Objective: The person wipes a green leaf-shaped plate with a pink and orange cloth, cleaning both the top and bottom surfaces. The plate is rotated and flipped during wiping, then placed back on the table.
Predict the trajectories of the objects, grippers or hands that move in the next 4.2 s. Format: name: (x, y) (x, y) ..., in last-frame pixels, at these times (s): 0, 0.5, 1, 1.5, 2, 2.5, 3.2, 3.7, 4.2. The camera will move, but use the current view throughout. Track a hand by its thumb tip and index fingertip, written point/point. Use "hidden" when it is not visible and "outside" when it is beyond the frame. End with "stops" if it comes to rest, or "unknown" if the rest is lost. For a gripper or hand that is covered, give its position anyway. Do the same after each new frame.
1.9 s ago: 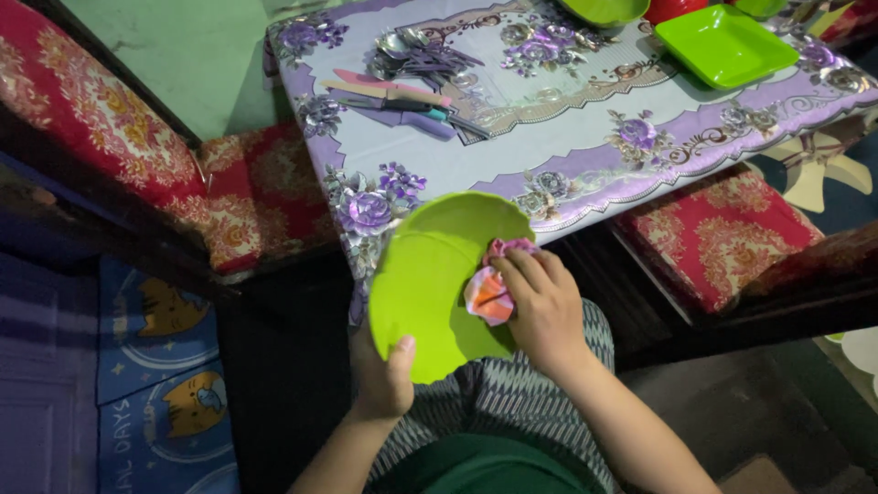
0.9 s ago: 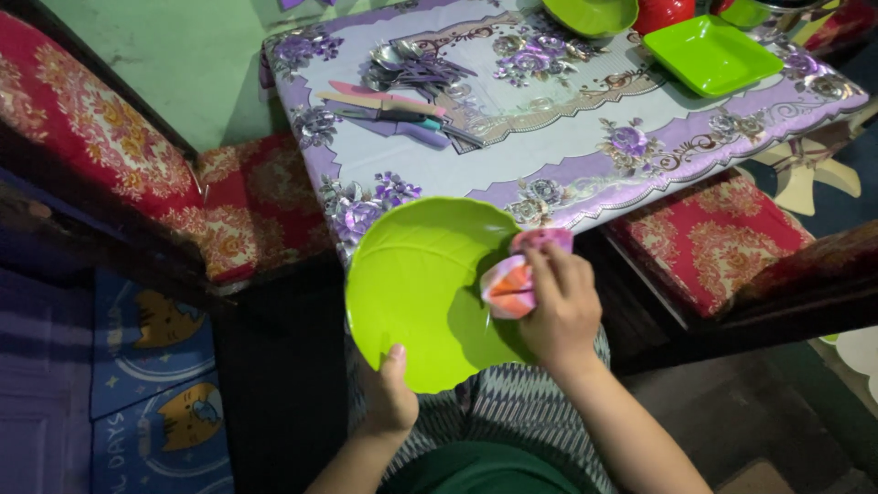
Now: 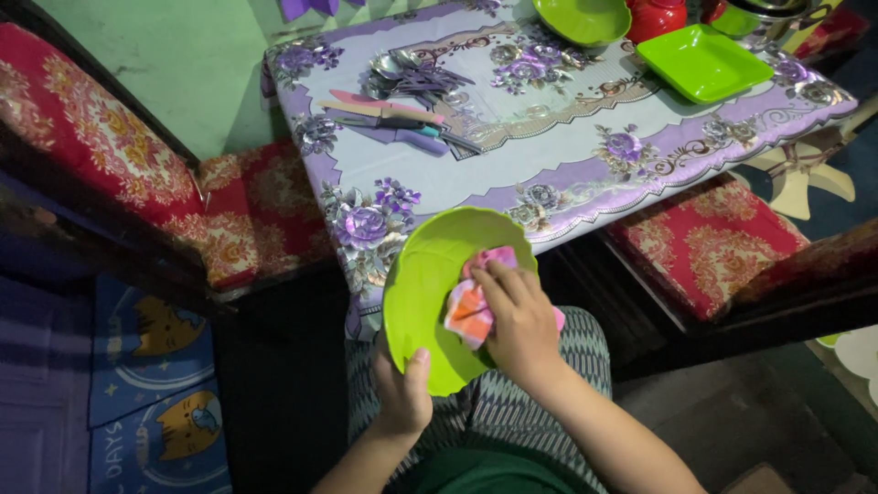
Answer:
green leaf-shaped plate: (453, 299) (460, 305) (471, 309) (475, 308) (467, 306) (474, 314) (483, 315) (491, 324) (484, 331)
pink and orange cloth: (477, 299) (508, 272) (507, 282) (499, 293) (518, 271) (504, 278) (484, 290) (477, 289) (498, 265)
left hand: (425, 354)/(408, 307) (424, 356)/(415, 314) (437, 360)/(431, 315) (442, 359)/(437, 316) (434, 360)/(420, 324) (442, 361)/(430, 321) (445, 359)/(442, 318) (450, 355)/(450, 315) (441, 348)/(442, 315)
right hand: (479, 304)/(480, 266) (509, 272)/(518, 245) (488, 294)/(514, 255) (470, 307)/(495, 263) (515, 274)/(523, 243) (498, 276)/(506, 244) (461, 297)/(477, 262) (466, 293)/(472, 259) (461, 283)/(503, 233)

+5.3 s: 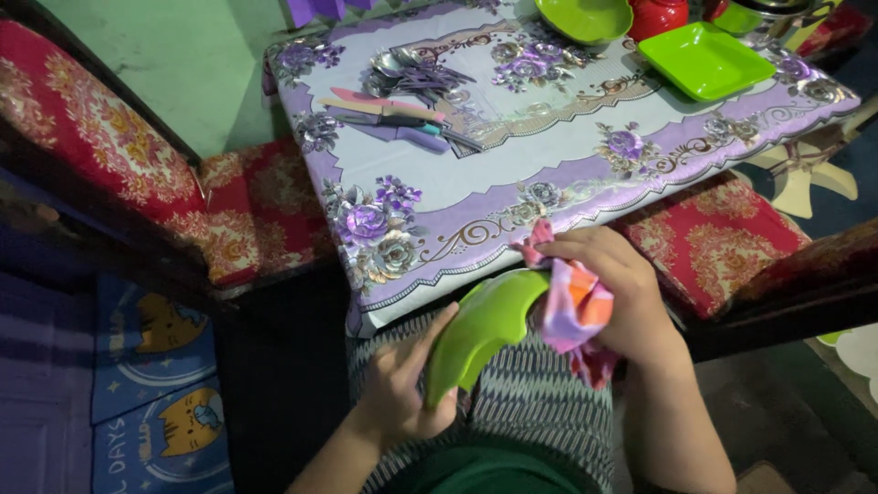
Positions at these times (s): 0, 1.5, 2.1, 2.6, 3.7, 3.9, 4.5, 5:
green leaf-shaped plate: (483, 327) (498, 257) (463, 220) (449, 222) (465, 264) (460, 254) (475, 276) (486, 274)
pink and orange cloth: (571, 302) (566, 360) (508, 346) (563, 328) (593, 340) (577, 327) (567, 328) (568, 330)
left hand: (449, 386)/(449, 308) (442, 301)/(457, 253) (441, 311)/(442, 249) (449, 352)/(440, 286) (420, 348)/(417, 270) (409, 333)/(414, 265) (453, 357)/(454, 307) (461, 360)/(462, 326)
right hand: (546, 280)/(543, 249) (552, 408)/(534, 358) (494, 372)/(507, 335) (562, 283)/(580, 229) (572, 306)/(598, 247) (571, 310)/(600, 260) (558, 334)/(576, 273) (532, 356)/(587, 275)

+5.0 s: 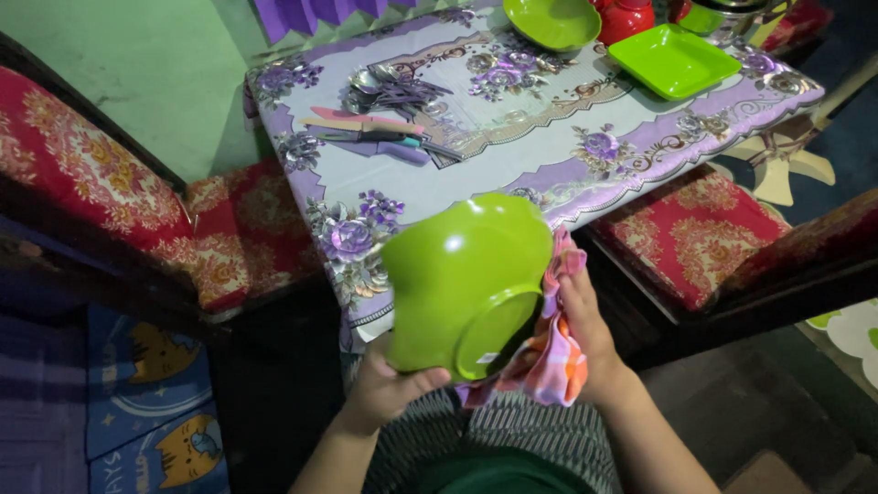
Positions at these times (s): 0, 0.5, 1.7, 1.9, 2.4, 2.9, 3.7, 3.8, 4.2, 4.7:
green leaf-shaped plate: (468, 285) (485, 296) (474, 326) (471, 326) (466, 325) (476, 292) (474, 294) (474, 302) (464, 336) (419, 267)
pink and orange cloth: (551, 336) (548, 331) (530, 318) (520, 322) (513, 326) (532, 323) (505, 333) (523, 320) (505, 318) (507, 353)
left hand: (448, 373)/(447, 339) (472, 377)/(473, 358) (476, 375)/(473, 356) (475, 375)/(471, 359) (473, 372)/(455, 368) (456, 373)/(455, 354) (469, 377)/(465, 369) (465, 376)/(469, 356) (475, 382)/(460, 385) (396, 345)/(378, 283)
right hand: (519, 365)/(566, 281) (541, 324)/(566, 269) (507, 331)/(512, 284) (494, 327)/(486, 303) (492, 340)/(489, 315) (518, 309)/(540, 275) (477, 333)/(481, 311) (505, 309)/(515, 270) (479, 321)/(476, 293) (507, 323)/(527, 285)

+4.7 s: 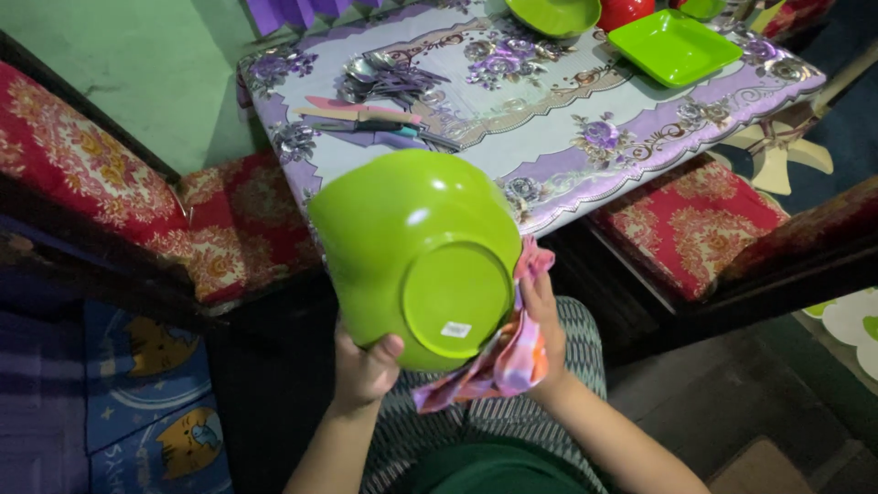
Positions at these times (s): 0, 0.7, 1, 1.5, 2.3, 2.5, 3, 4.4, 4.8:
green leaf-shaped plate: (418, 259) (453, 253) (439, 262) (400, 242) (406, 230) (408, 234) (432, 239) (405, 242) (412, 241)
pink and orange cloth: (508, 346) (494, 314) (468, 344) (499, 320) (487, 343) (495, 334) (494, 304) (491, 327) (480, 335)
left hand: (396, 338)/(377, 276) (458, 336)/(451, 311) (411, 329)/(421, 301) (381, 321)/(376, 278) (416, 325)/(410, 290) (418, 325)/(419, 295) (447, 323)/(448, 308) (382, 334)/(397, 294) (390, 329)/(410, 303)
right hand: (508, 315)/(528, 277) (477, 320)/(480, 276) (455, 376)/(445, 321) (478, 371)/(493, 286) (461, 382)/(488, 302) (476, 348)/(506, 265) (477, 330)/(495, 243) (472, 361)/(486, 292) (464, 361)/(470, 304)

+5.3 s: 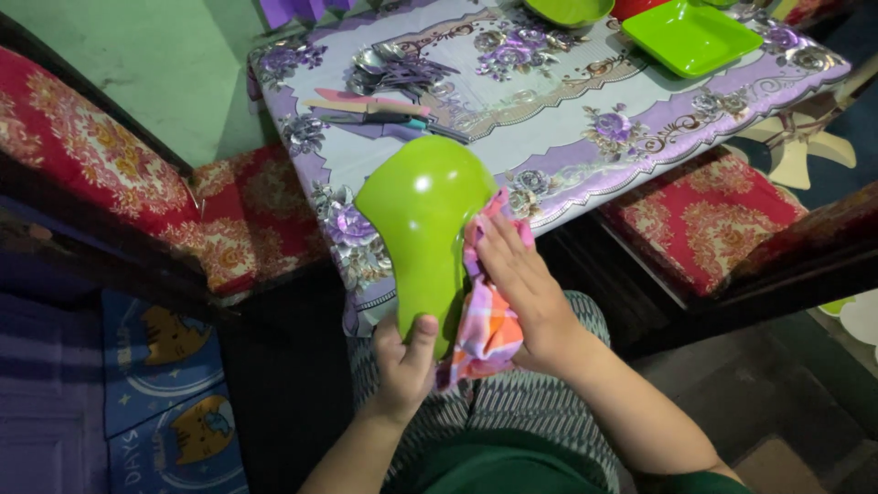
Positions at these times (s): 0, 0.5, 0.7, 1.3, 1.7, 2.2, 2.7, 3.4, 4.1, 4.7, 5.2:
green leaf-shaped plate: (429, 236) (396, 232) (386, 225) (429, 246) (384, 239) (435, 251) (441, 251) (405, 247) (436, 261) (403, 244) (442, 257)
pink and orange cloth: (488, 302) (482, 340) (494, 334) (488, 309) (491, 357) (509, 302) (495, 317) (500, 358) (495, 322) (494, 365) (495, 326)
left hand: (428, 320)/(443, 306) (362, 301)/(372, 261) (356, 288)/(387, 278) (422, 315)/(436, 308) (363, 305)/(371, 275) (419, 310)/(436, 310) (439, 316)/(450, 301) (381, 314)/(386, 283) (437, 334)/(452, 330) (399, 324)/(403, 294) (449, 331)/(461, 316)
right hand: (465, 349)/(482, 242) (473, 391)/(467, 307) (490, 373)/(487, 284) (464, 361)/(476, 257) (498, 370)/(474, 296) (488, 323)/(505, 230) (468, 377)/(487, 263) (510, 402)/(479, 325) (476, 338)/(500, 237) (504, 379)/(482, 302) (474, 351)/(492, 245)

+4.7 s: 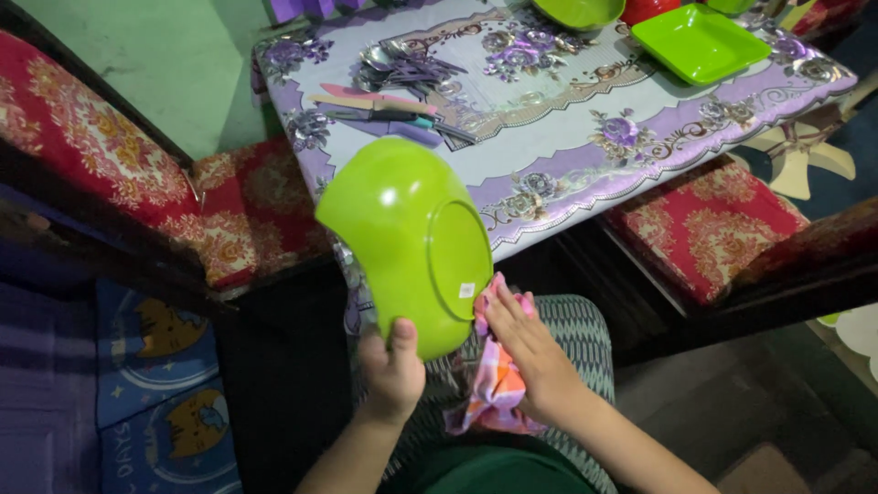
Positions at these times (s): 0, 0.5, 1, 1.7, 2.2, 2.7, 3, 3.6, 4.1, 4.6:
green leaf-shaped plate: (409, 244) (447, 258) (445, 261) (463, 263) (432, 245) (460, 265) (435, 253) (424, 248) (424, 248) (433, 255)
pink and orange cloth: (497, 368) (501, 329) (510, 321) (508, 316) (498, 330) (504, 331) (496, 355) (520, 314) (510, 350) (522, 330)
left hand: (403, 324)/(407, 294) (453, 332)/(466, 318) (429, 336)/(441, 327) (450, 331)/(462, 332) (399, 298)/(413, 323) (445, 326)/(462, 324) (414, 314)/(429, 304) (408, 323)/(419, 296) (410, 330)/(409, 292) (420, 339)/(425, 313)
right hand: (507, 382)/(487, 304) (479, 353)/(500, 248) (485, 357)/(510, 254) (474, 336)/(513, 252) (480, 372)/(476, 305) (492, 300)/(496, 263) (481, 377)/(470, 305) (495, 330)/(508, 272) (495, 351)/(497, 295) (514, 297)/(516, 264)

